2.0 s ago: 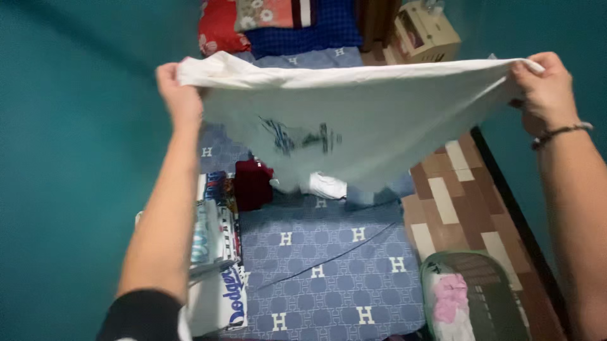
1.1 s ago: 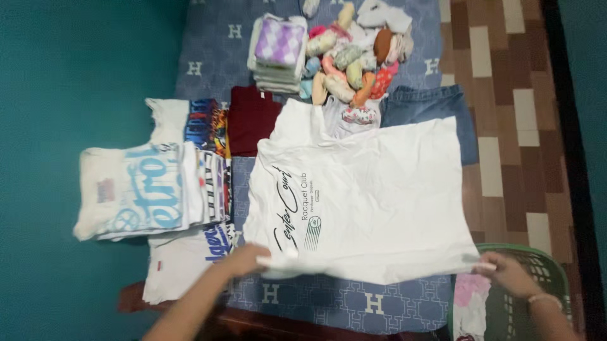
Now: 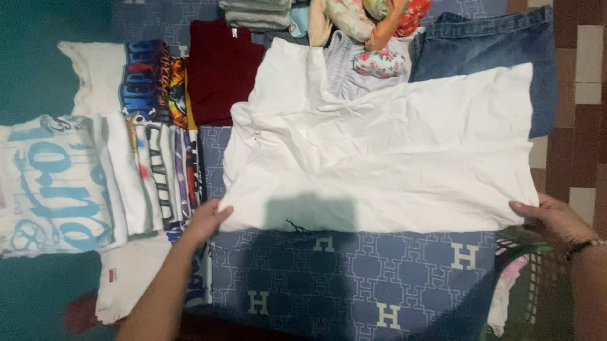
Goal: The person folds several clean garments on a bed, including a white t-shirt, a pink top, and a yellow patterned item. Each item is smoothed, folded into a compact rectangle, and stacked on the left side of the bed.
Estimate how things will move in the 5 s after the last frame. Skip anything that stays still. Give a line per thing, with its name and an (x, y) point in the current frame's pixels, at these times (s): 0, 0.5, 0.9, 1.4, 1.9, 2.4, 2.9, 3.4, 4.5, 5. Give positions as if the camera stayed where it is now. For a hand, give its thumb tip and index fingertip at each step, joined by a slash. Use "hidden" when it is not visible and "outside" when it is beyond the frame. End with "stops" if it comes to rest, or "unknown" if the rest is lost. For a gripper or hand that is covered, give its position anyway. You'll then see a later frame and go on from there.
white Racquet Club t-shirt: (379, 156) (374, 177) (367, 184) (361, 186) (360, 208) (366, 208) (365, 205) (358, 211) (368, 207) (369, 199)
left hand: (232, 207)/(231, 209) (222, 243)/(218, 239) (213, 241)/(205, 228) (193, 207)/(191, 199) (219, 270)/(220, 267) (264, 270)/(253, 241) (276, 199)/(266, 194) (261, 217)/(259, 219) (261, 240)/(270, 212) (291, 251)/(277, 220)
right hand: (513, 203)/(512, 203) (519, 246)/(536, 233) (513, 264)/(510, 243) (536, 266)/(527, 243) (505, 297)/(508, 260) (433, 266)/(443, 239) (315, 209)/(329, 200) (335, 231)/(329, 226) (321, 265)/(322, 232) (328, 265)/(329, 232)

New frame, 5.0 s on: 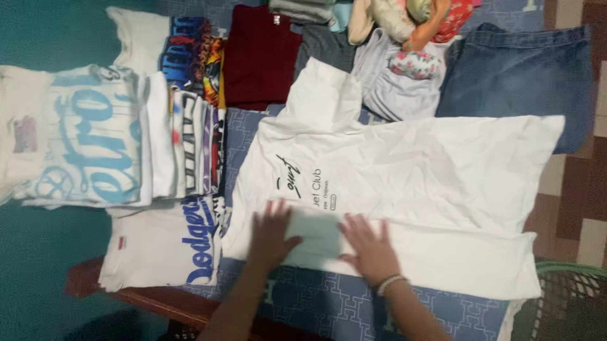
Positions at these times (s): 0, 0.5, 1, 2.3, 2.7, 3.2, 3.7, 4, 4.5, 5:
white Racquet Club t-shirt: (389, 194) (392, 203) (390, 197) (375, 240) (386, 235) (385, 233) (387, 211) (382, 215) (388, 226) (376, 219)
rolled white sock: hidden hidden hidden (303, 112) (303, 112) (303, 112) (303, 112) (303, 112) (310, 118) (361, 68)
left hand: (303, 237)/(292, 205) (289, 113)/(271, 95) (301, 94)/(292, 92) (241, 249)/(239, 247) (240, 181)/(231, 178) (242, 163)/(233, 171) (245, 144)/(233, 134) (300, 201)/(293, 170) (292, 149)/(298, 137) (286, 165)/(281, 150)
right hand: (341, 255)/(344, 223) (500, 159)/(508, 128) (516, 161)/(534, 145) (529, 298)/(520, 290) (537, 223)/(550, 226) (527, 208)/(539, 215) (541, 202)/(551, 210) (403, 218)/(412, 189) (328, 151)/(325, 147) (362, 88)/(364, 96)

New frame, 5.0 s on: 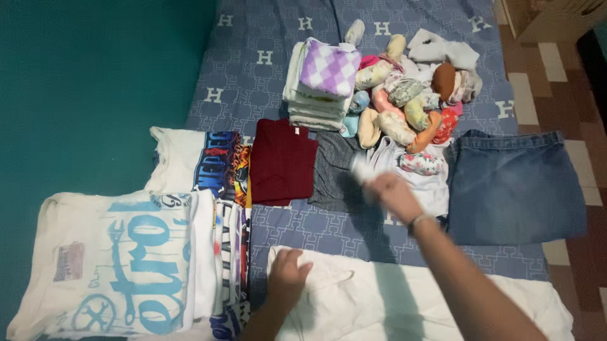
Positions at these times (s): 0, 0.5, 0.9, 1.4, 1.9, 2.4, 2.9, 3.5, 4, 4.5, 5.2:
white Racquet Club t-shirt: (413, 305) (418, 305) (415, 303) (418, 302) (407, 302) (396, 300) (387, 295) (406, 306) (404, 305) (391, 303) (374, 302)
rolled white sock: (362, 169) (351, 96) (351, 96) hidden hidden hidden hidden hidden hidden hidden hidden
left hand: (311, 266)/(301, 251) (319, 299)/(314, 290) (306, 277)/(311, 282) (304, 291)/(302, 291) (287, 267)/(270, 254) (349, 280)/(349, 275) (446, 336)/(447, 334) outside/(478, 326) outside/(481, 331) outside/(502, 308) (423, 292)/(424, 287)
right hand: (367, 184)/(369, 189) (334, 302)/(319, 273) (364, 288)/(365, 266) (373, 296)/(361, 288) (430, 291)/(432, 273) (555, 301)/(559, 308) (535, 329)/(535, 336) (576, 331)/(560, 284) (573, 324)/(561, 280) (539, 327)/(519, 314) outside/(446, 287)

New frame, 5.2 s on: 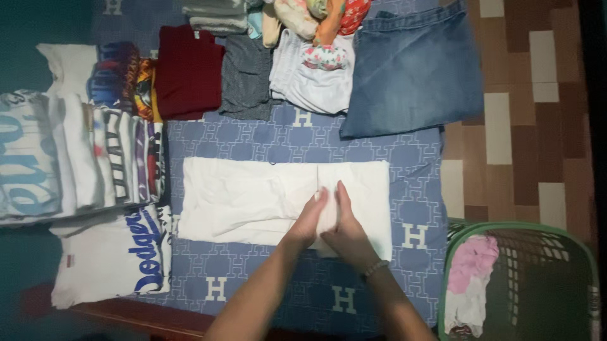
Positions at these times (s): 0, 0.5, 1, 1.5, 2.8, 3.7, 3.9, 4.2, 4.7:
white Racquet Club t-shirt: (287, 204) (287, 206) (286, 204) (281, 200) (237, 191) (242, 195) (234, 190) (240, 193) (230, 184)
left hand: (327, 191)/(337, 190) (327, 206)/(302, 174) (352, 220)/(336, 188) (329, 185)/(311, 163) (205, 206)/(188, 188) (208, 211)/(194, 191) (221, 204)/(205, 182) (245, 197)/(232, 175) (223, 181)/(235, 180)
right hand: (328, 232)/(345, 184) (370, 215)/(384, 192) (361, 211)/(375, 201) (346, 210)/(351, 195) (257, 216)/(265, 193) (274, 159)/(280, 164) (262, 149)/(267, 141) (247, 209)/(249, 178) (237, 192)/(235, 173)

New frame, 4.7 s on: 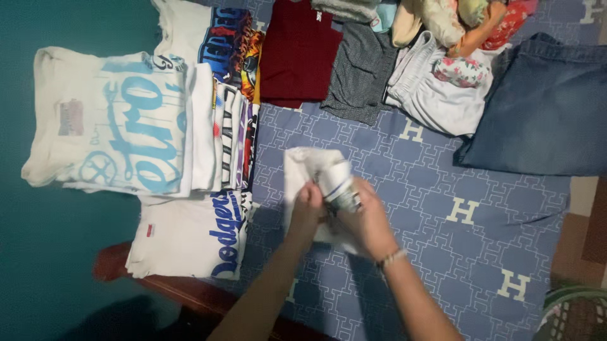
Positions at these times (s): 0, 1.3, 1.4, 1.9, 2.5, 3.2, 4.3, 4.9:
white Racquet Club t-shirt: (322, 194) (331, 143) (262, 105) (125, 113) (88, 122) hidden hidden (62, 120)
pink underwear: (525, 323) (525, 323) (525, 323) (525, 323) (525, 323) (525, 323) outside hidden
left hand: (314, 187)/(317, 183) (263, 165)/(272, 148) (192, 156)/(196, 140) (53, 142)/outside (139, 102)/(109, 59) outside outside unknown
right hand: (337, 210)/(339, 189) (341, 192)/(396, 137) (270, 156)/(326, 79) (126, 118)/(161, 70) (233, 155)/(249, 125) outside/(560, 340) outside unknown

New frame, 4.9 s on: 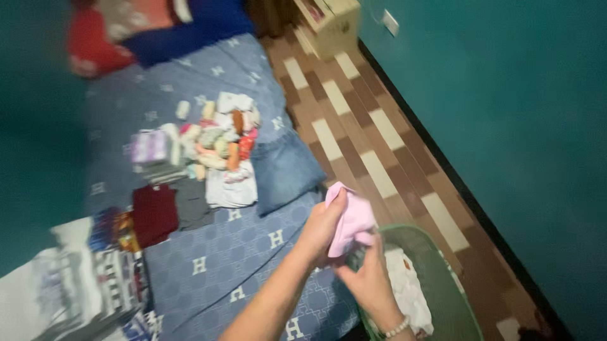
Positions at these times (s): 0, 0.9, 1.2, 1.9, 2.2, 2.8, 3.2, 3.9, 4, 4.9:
pink underwear: (349, 220) (227, 291) (254, 338) (227, 331) (247, 287) outside outside (239, 266) (239, 265) (263, 225)
left hand: (340, 197)/(357, 207) (196, 260)/(209, 251) (205, 235)/(228, 227) (139, 260)/(138, 262) (142, 260)/(144, 252) (198, 255)/(196, 251) (192, 298)/(200, 285) (137, 249)/(142, 250) (141, 249)/(145, 249) (230, 259)/(230, 259)
right hand: (335, 264)/(362, 225) (271, 206)/(256, 210) (216, 279)/(230, 279) (338, 237)/(352, 238) (363, 233)/(369, 202) (215, 280)/(212, 258) (237, 279)/(261, 274) (340, 244)/(339, 230) (331, 238)/(333, 228) (301, 243)/(307, 240)

